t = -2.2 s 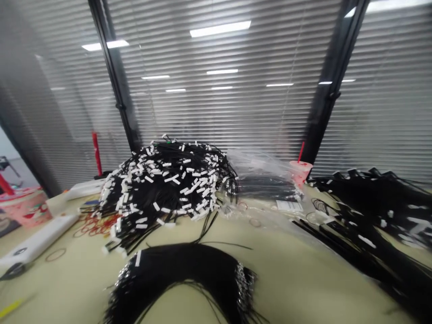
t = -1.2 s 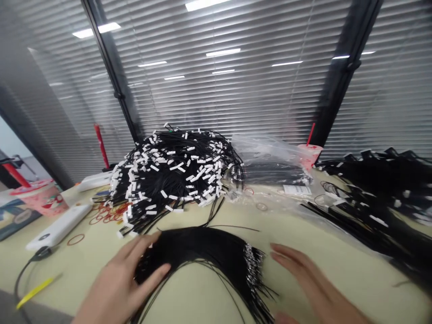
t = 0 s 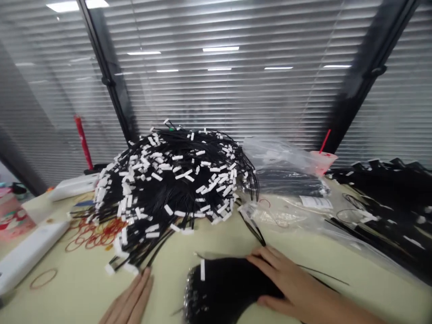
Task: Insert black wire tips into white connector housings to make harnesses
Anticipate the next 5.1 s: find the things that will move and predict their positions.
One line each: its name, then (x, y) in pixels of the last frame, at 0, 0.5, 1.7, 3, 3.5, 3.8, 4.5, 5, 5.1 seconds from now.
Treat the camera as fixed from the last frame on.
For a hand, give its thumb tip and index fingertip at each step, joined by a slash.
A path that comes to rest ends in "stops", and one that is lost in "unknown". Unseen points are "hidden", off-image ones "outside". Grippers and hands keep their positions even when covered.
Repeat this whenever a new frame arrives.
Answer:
bundle of black wires with metal tips: (246, 277) (247, 277) (283, 296) stops
black wire harness with white connectors: (223, 267) (219, 259) (215, 257) (213, 264) (218, 253) (252, 203) (293, 190) (337, 177) (288, 187)
right hand: (261, 298)/(245, 258) (263, 306)/(247, 256) (230, 279)/(227, 282) (231, 292)/(229, 295) (235, 282)/(229, 262) (255, 238)/(246, 247) unknown

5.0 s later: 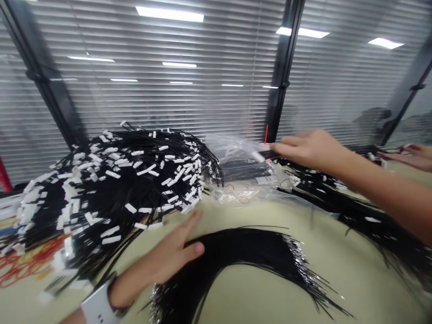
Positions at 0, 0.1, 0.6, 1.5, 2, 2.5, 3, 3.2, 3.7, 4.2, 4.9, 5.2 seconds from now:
black wire harness with white connectors: (273, 155) (245, 171) (189, 204) (193, 221) (190, 233) (188, 233) (189, 236) (188, 237) (188, 238) (188, 239) (188, 239) (189, 245)
single black wire: hidden hidden hidden hidden (196, 240) (193, 242) (192, 248) (192, 248) (192, 248) (192, 249) (191, 252) (188, 257)
left hand: (206, 246)/(202, 212) (202, 235)/(194, 195) (162, 219)/(163, 222) (167, 246)/(162, 242) (172, 249)/(166, 247) (173, 252)/(168, 247) (172, 256)/(173, 251) (172, 257)/(175, 250) (171, 256)/(175, 251) (171, 257)/(175, 252) (171, 257)/(175, 252) (172, 262)/(178, 253)
right hand: (281, 147)/(274, 147) (259, 162)/(247, 165) (210, 200)/(207, 200) (193, 271)/(199, 273) (197, 240)/(195, 247) (192, 242)/(195, 249) (193, 247)/(196, 255) (193, 247)/(197, 255) (194, 248)/(198, 257) (194, 249)/(197, 257) (193, 251)/(196, 258) (191, 256)/(193, 263)

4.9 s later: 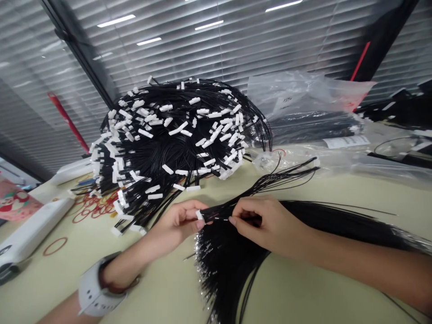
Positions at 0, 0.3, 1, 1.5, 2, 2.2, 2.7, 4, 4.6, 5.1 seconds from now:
black wire harness with white connectors: (228, 204) (229, 210) (225, 217) (222, 224) (221, 234) (222, 219) (219, 214) (222, 233) (222, 228) (218, 209)
single black wire: (233, 219) (229, 224) (228, 231) (228, 228) (224, 244) (226, 225) (226, 215) (226, 238) (228, 236) hidden
left hand: (210, 220)/(214, 216) (212, 225)/(217, 216) (218, 229)/(224, 223) (217, 240)/(222, 222) (219, 239)/(232, 224) (222, 230)/(229, 216) (215, 220)/(223, 207) (217, 239)/(217, 204) (221, 237)/(222, 205) (214, 218)/(220, 199)
right hand: (236, 218)/(240, 226) (233, 223)/(236, 231) (235, 234)/(235, 239) (233, 232)/(237, 239) (232, 241)/(238, 249) (229, 230)/(231, 236) (235, 216)/(215, 207) (233, 239)/(226, 240) (236, 234)/(223, 223) (235, 210)/(225, 215)

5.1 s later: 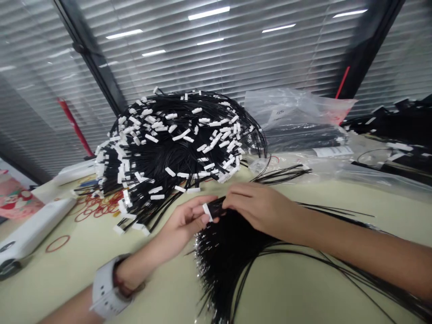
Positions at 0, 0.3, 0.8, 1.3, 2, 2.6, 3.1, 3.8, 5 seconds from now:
black wire harness with white connectors: (217, 207) (227, 197) (224, 203) (222, 205) (224, 206) (219, 220) (219, 219) (220, 219) (221, 212)
single black wire: hidden hidden (228, 213) (229, 213) (229, 217) (226, 223) (226, 220) (228, 220) (229, 214)
left hand: (214, 215)/(219, 199) (210, 212)/(217, 200) (208, 214)/(217, 203) (209, 215)/(217, 204) (210, 215)/(218, 206) (212, 225)/(221, 213) (215, 224)/(223, 212) (216, 226)/(224, 214) (213, 219)/(222, 206)
right hand: (232, 208)/(224, 212) (239, 265)/(235, 268) (228, 213)/(229, 222) (230, 213)/(238, 221) (231, 218)/(239, 228) (228, 223)/(232, 230) (229, 221)/(231, 228) (230, 221)/(233, 228) (232, 216)/(228, 220)

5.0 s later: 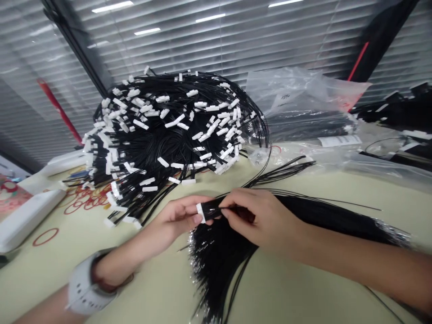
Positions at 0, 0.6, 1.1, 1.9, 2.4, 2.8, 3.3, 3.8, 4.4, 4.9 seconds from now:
black wire harness with white connectors: (215, 206) (218, 200) (223, 197) (220, 199) (220, 195) (220, 197) (222, 200) (221, 203) (221, 208) (221, 209)
single black wire: (224, 209) (255, 189) hidden hidden hidden hidden hidden hidden hidden hidden
left hand: (206, 214)/(216, 200) (204, 209)/(213, 196) (206, 211)/(214, 200) (205, 213)/(212, 201) (204, 209)/(210, 198) (204, 211)/(211, 202) (206, 214)/(214, 204) (207, 217)/(214, 206) (207, 221)/(218, 211) (210, 221)/(220, 210)
right hand: (227, 212)/(223, 215) (236, 187)/(234, 189) unknown

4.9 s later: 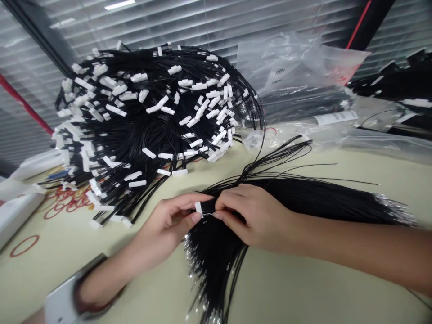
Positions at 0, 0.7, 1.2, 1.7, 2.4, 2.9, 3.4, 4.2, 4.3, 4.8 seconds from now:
black wire harness with white connectors: (215, 199) (212, 201) (211, 203) (210, 203) (212, 208) (211, 213) (211, 215) (211, 200) stops
left hand: (204, 213)/(214, 201) (206, 212)/(213, 199) (205, 213)/(214, 199) (206, 213)/(214, 198) (207, 218)/(216, 203) (210, 221)/(219, 202) (213, 224)/(226, 206) (205, 210)/(213, 191) stops
right hand: (219, 212)/(222, 216) (217, 210)/(221, 214) (216, 209)/(221, 215) (217, 208)/(221, 214) (219, 213)/(225, 218) (225, 216)/(225, 222) (225, 215)/(225, 225) (226, 208)/(221, 210) (226, 208)/(220, 208) (230, 224)/(223, 227)

